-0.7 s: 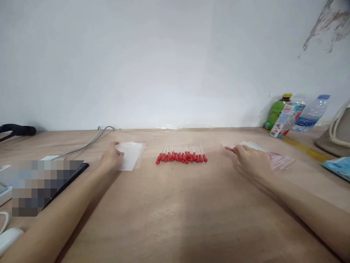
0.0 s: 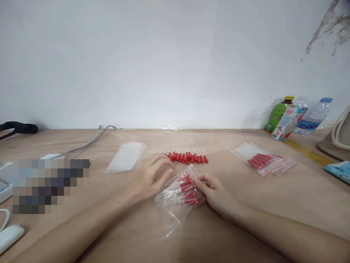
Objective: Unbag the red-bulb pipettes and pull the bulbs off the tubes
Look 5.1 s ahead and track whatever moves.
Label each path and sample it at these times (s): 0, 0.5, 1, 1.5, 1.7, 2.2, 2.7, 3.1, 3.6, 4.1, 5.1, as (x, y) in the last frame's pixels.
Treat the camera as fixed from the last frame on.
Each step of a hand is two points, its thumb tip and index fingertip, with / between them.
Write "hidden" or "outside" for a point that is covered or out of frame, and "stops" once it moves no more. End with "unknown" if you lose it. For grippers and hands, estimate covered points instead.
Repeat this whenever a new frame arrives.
left hand: (168, 169)/(171, 164) (183, 189)/(192, 176) (188, 182)/(194, 182) (186, 181)/(189, 183) (186, 180)/(190, 183) (188, 180)/(189, 183) (190, 178)/(193, 179) (190, 178)/(192, 178) (186, 178)/(187, 179) (186, 177)/(186, 180) (188, 178)/(187, 183)
right hand: (194, 178)/(194, 184) (192, 189)/(191, 179) (187, 193)/(197, 175) (198, 187)/(195, 188) (197, 186)/(195, 188) (197, 184)/(197, 186) (197, 182)/(197, 186) (196, 181)/(197, 183) (195, 181)/(193, 183) (194, 181)/(195, 184) (198, 179)/(195, 185)

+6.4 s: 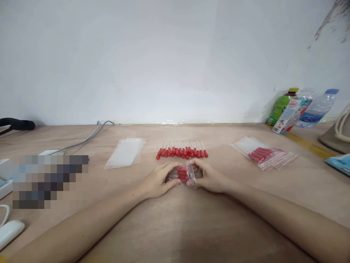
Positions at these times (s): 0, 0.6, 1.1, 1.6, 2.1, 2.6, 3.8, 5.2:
bunch of red-bulb pipettes: (182, 172) (192, 166) (219, 133) (205, 147) (205, 151) (205, 150) hidden hidden
bunch of red-bulb pipettes: hidden (183, 179) (182, 178) (183, 178) (182, 178) (183, 178) (201, 161) (210, 149)
left hand: (180, 181)/(183, 166) (178, 182)/(180, 165) (178, 182)/(181, 165) (178, 181)/(181, 166) (178, 182)/(181, 166) (179, 182)/(181, 166) (177, 184)/(183, 166) (178, 185)/(186, 174)
right hand: (189, 183)/(187, 171) (196, 168)/(192, 164) (223, 135)/(223, 132) (208, 150)/(202, 147) (204, 158)/(200, 148) (193, 178)/(188, 174) (208, 161)/(205, 155) (211, 152)/(210, 148)

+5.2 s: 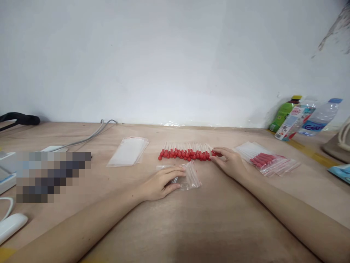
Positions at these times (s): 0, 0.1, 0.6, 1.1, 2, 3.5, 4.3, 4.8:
clear zip bag: (181, 177) (181, 177) (182, 178) (182, 180) (180, 180) (128, 150) stops
clear zip bag: (258, 159) (258, 159) (258, 159) (258, 159) (251, 153) (188, 186) (183, 182) (182, 182)
left hand: (180, 186)/(188, 176) (180, 186)/(188, 176) (180, 187)/(189, 176) (180, 188)/(190, 177) (170, 170)/(167, 166) (183, 186)/(192, 181) (193, 187)/(201, 176) (195, 183)/(204, 175)
right hand: (214, 156)/(212, 151) (214, 156)/(211, 153) (215, 157)/(212, 154) (199, 190)/(190, 174) (243, 157)/(249, 155) (212, 172)/(219, 182) (205, 185)/(201, 184) (202, 186)/(200, 183)

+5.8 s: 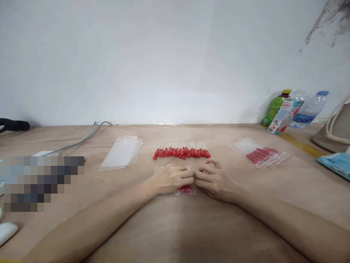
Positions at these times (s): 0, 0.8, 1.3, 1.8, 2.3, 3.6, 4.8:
bunch of red-bulb pipettes: hidden (181, 176) (182, 176) (198, 169) (224, 141) (217, 149) (216, 150)
left hand: (191, 180)/(187, 183) (179, 191)/(183, 170) (179, 189)/(182, 168) (178, 189)/(181, 170) (178, 189)/(180, 170) (178, 189)/(181, 170) (179, 185)/(183, 170)
right hand: (200, 178)/(199, 185) (192, 178)/(189, 180) (185, 176)/(183, 174) (206, 170)/(205, 165) (230, 140)/(230, 138) (219, 148)/(218, 151) (190, 190)/(188, 187)

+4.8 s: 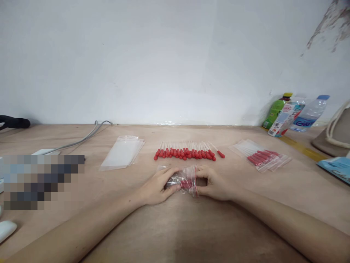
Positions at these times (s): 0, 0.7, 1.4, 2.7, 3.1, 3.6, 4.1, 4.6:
clear zip bag: (179, 180) (179, 180) (175, 179) (174, 179) (171, 181) (122, 143) (111, 161) (111, 161)
clear zip bag: (255, 156) (255, 156) (255, 156) (255, 156) (254, 154) (214, 148) (180, 189) (190, 188)
bunch of red-bulb pipettes: (183, 184) (198, 167) (216, 149) (218, 152) (218, 152) hidden hidden hidden
left hand: (180, 186)/(184, 171) (178, 190)/(183, 168) (179, 190)/(191, 179) (169, 170)/(169, 167) (168, 172)/(162, 173) (122, 140)/(116, 136) (152, 151)/(150, 145) (195, 196)/(200, 175)
right hand: (191, 191)/(189, 188) (205, 166)/(203, 163) (221, 152)/(216, 148) (230, 148)/(232, 147) (244, 154)/(247, 155) (217, 152)/(219, 154) (192, 178)/(191, 177) (202, 179)/(203, 185)

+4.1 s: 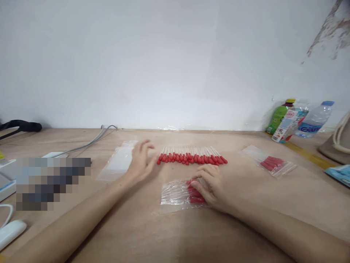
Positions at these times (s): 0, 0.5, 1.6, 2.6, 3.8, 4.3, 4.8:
clear zip bag: (183, 193) (194, 192) (190, 193) (189, 194) stops
left hand: (156, 156)/(154, 150) (198, 201)/(203, 181) (193, 185)/(203, 183) (198, 187)/(200, 190) (195, 184)/(200, 186) (196, 185)/(202, 187) (196, 184)/(198, 187)
right hand: (195, 183)/(194, 183) (205, 185)/(206, 191) (204, 188)/(204, 194) (207, 192)/(207, 197) (206, 191)/(208, 196) (209, 192)/(207, 199) (203, 190)/(202, 191)

